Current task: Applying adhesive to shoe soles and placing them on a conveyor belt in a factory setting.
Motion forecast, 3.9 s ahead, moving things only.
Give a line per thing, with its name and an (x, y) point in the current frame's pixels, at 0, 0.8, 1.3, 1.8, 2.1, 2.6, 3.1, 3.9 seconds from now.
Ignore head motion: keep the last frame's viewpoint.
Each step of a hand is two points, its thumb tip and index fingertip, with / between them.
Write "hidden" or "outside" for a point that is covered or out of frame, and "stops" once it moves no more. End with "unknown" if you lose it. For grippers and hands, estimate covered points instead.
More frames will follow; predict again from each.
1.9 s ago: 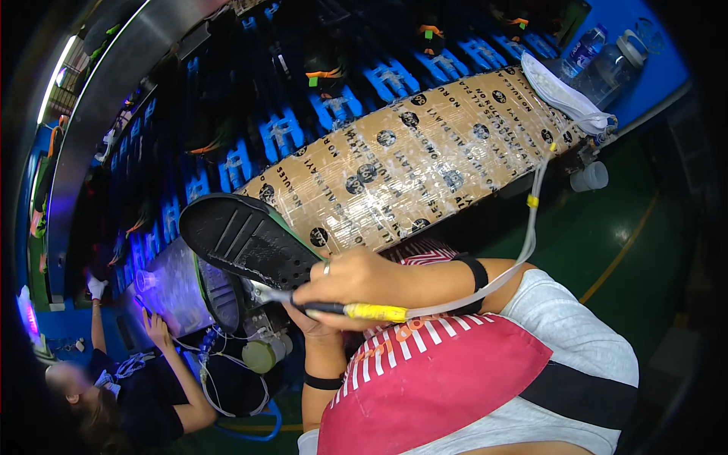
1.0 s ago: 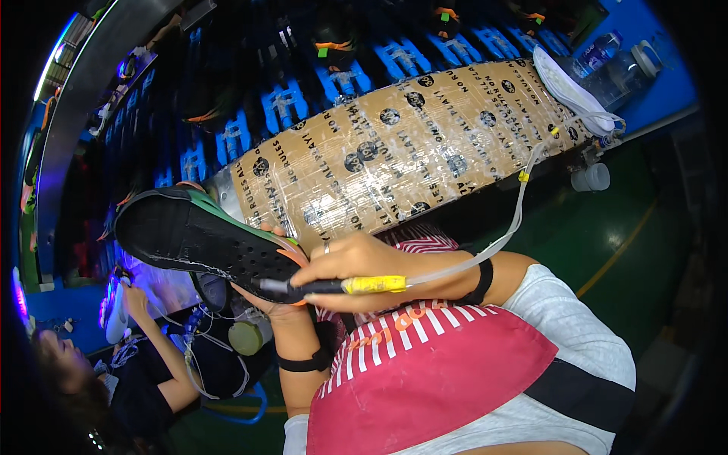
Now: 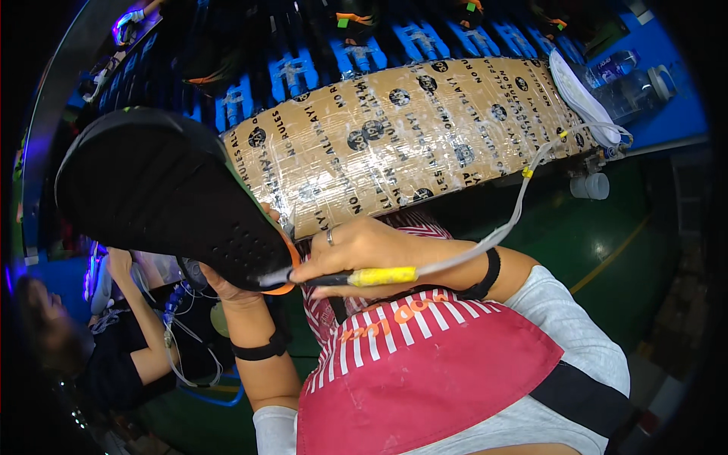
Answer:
glue brush with yellow-taped handle and tube: (338, 279) (350, 275) (362, 281) (352, 266) (374, 213) (377, 182) (322, 165) (305, 187)
black shoe sole with orange and green trim: (176, 205) (304, 171) (311, 188) (295, 179) (190, 190) (280, 225) (290, 217) (276, 216)
left hand: (196, 265)/(244, 203) (244, 217)/(277, 197) (261, 212)/(287, 205) (250, 211)/(279, 202) (197, 236)/(211, 196) (248, 260)/(288, 221) (261, 253)/(308, 214) (253, 265)/(292, 219)
right hand: (323, 305)/(303, 291) (336, 289)/(313, 282) (350, 281)/(325, 287) (341, 287)/(320, 273) (360, 240)/(341, 217) (357, 198)/(344, 180) (300, 166)/(304, 143) (278, 196)/(274, 169)

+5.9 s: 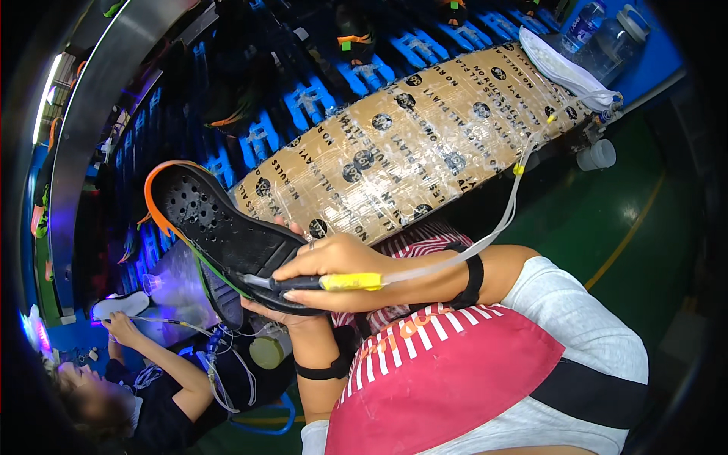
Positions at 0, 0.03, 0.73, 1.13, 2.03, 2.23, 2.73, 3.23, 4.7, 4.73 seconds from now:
glue brush with yellow-taped handle and tube: (309, 282) (310, 289) (331, 318) (349, 321) (357, 314) (364, 320) (369, 316) (367, 311) (361, 215) (361, 212)
black shoe sole with orange and green trim: (230, 239) (228, 238) (198, 260) (195, 251) (290, 218) (314, 234) (325, 262) (315, 266) (323, 261) (321, 262)
left hand: (243, 298)/(257, 228) (240, 299)/(255, 228) (215, 323)/(226, 240) (206, 326)/(224, 245) (227, 277)/(265, 238) (245, 264)/(283, 237) (272, 260)/(292, 248) (268, 261)/(291, 256) (277, 282)/(311, 253) (275, 281)/(308, 252)
right hand: (292, 296)/(276, 278) (295, 303)/(277, 286) (322, 334)/(296, 322) (341, 337)/(320, 332) (350, 324)/(327, 329) (357, 323)/(335, 329) (366, 319)/(339, 326) (370, 309)/(342, 311) (343, 234)/(337, 230) (343, 233)/(337, 228)

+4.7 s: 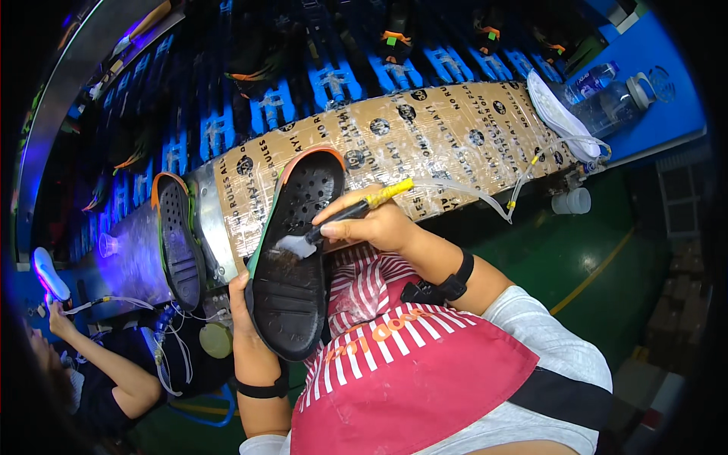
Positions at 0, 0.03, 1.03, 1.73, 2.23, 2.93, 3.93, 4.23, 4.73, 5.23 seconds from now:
glue brush with yellow-taped handle and tube: (346, 214) (346, 211) (380, 140) (378, 147) (377, 151) (375, 152) (369, 154) (372, 153) (402, 146) (403, 170)
black shoe sole with orange and green trim: (292, 256) (290, 256) (228, 229) (219, 229) (212, 223) (207, 220) stops
black shoe sole with orange and green trim: hidden hidden hidden hidden hidden hidden hidden (36, 250) (289, 246) (297, 235)
left hand: (243, 269)/(282, 245) (241, 268)/(280, 244) (219, 273)/(246, 244) (218, 278)/(240, 251) (213, 276)/(230, 252) (102, 309)/(86, 267) unknown
right hand: (324, 230)/(317, 225) (325, 229)/(318, 223) (371, 137)/(363, 129) (374, 145)/(366, 137) (369, 149)/(362, 142) (369, 150)/(361, 141) (358, 156)/(351, 145) (361, 152)/(352, 142) (395, 144)/(387, 128) (390, 175)/(381, 153)

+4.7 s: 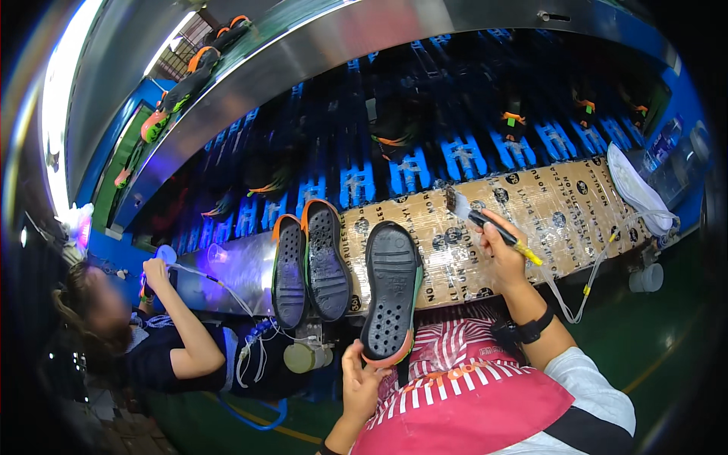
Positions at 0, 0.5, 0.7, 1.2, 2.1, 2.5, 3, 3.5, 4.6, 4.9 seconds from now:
glue brush with yellow-taped handle and tube: (491, 226) (488, 248) (486, 254) (416, 288) (394, 325) (393, 340) (399, 350) (402, 345) (419, 352) (419, 347)
black shoe sole with orange and green trim: (391, 293) (400, 286) (395, 287) (390, 290) (363, 275) (341, 269) (325, 277) (299, 276) (378, 260) (394, 265)
left hand: (378, 367)/(365, 345) (381, 305)/(416, 298) (378, 305)/(416, 295) (382, 307)/(411, 286) (358, 307)/(392, 294) (344, 304)/(378, 285) (322, 300)/(356, 274) (302, 311)/(334, 275) (338, 287)/(365, 277) (351, 281)/(375, 277)
right hand: (486, 225)/(482, 210) (477, 251)/(473, 232) (474, 257)/(469, 242) (404, 285)/(403, 271) (388, 325)/(381, 315) (386, 337)/(378, 325) (384, 353)/(374, 341) (389, 355)/(375, 340) (402, 363)/(385, 353) (403, 363)/(387, 352)

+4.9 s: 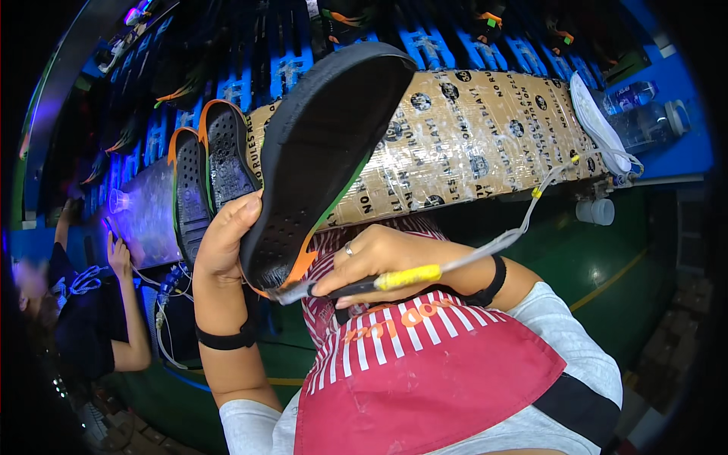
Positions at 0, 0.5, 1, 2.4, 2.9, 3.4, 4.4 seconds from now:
glue brush with yellow-taped handle and tube: (362, 284) (364, 270) (360, 280) (421, 188) (424, 173) (374, 154) (332, 183)
black shoe sole with orange and green trim: (313, 171) (299, 151) (309, 149) (233, 130) (314, 215) (317, 199) (299, 202)
left hand: (255, 200)/(288, 190) (241, 194)/(280, 179) (246, 193)/(285, 181) (231, 186)/(255, 154) (260, 232)/(324, 208) (280, 222)/(334, 196) (260, 240)/(303, 197)
right hand: (344, 308)/(320, 297) (344, 300)/(319, 281) (341, 296)/(317, 280) (411, 212)/(396, 182) (402, 183)/(392, 159) (345, 148)/(350, 130) (309, 185)/(316, 166)

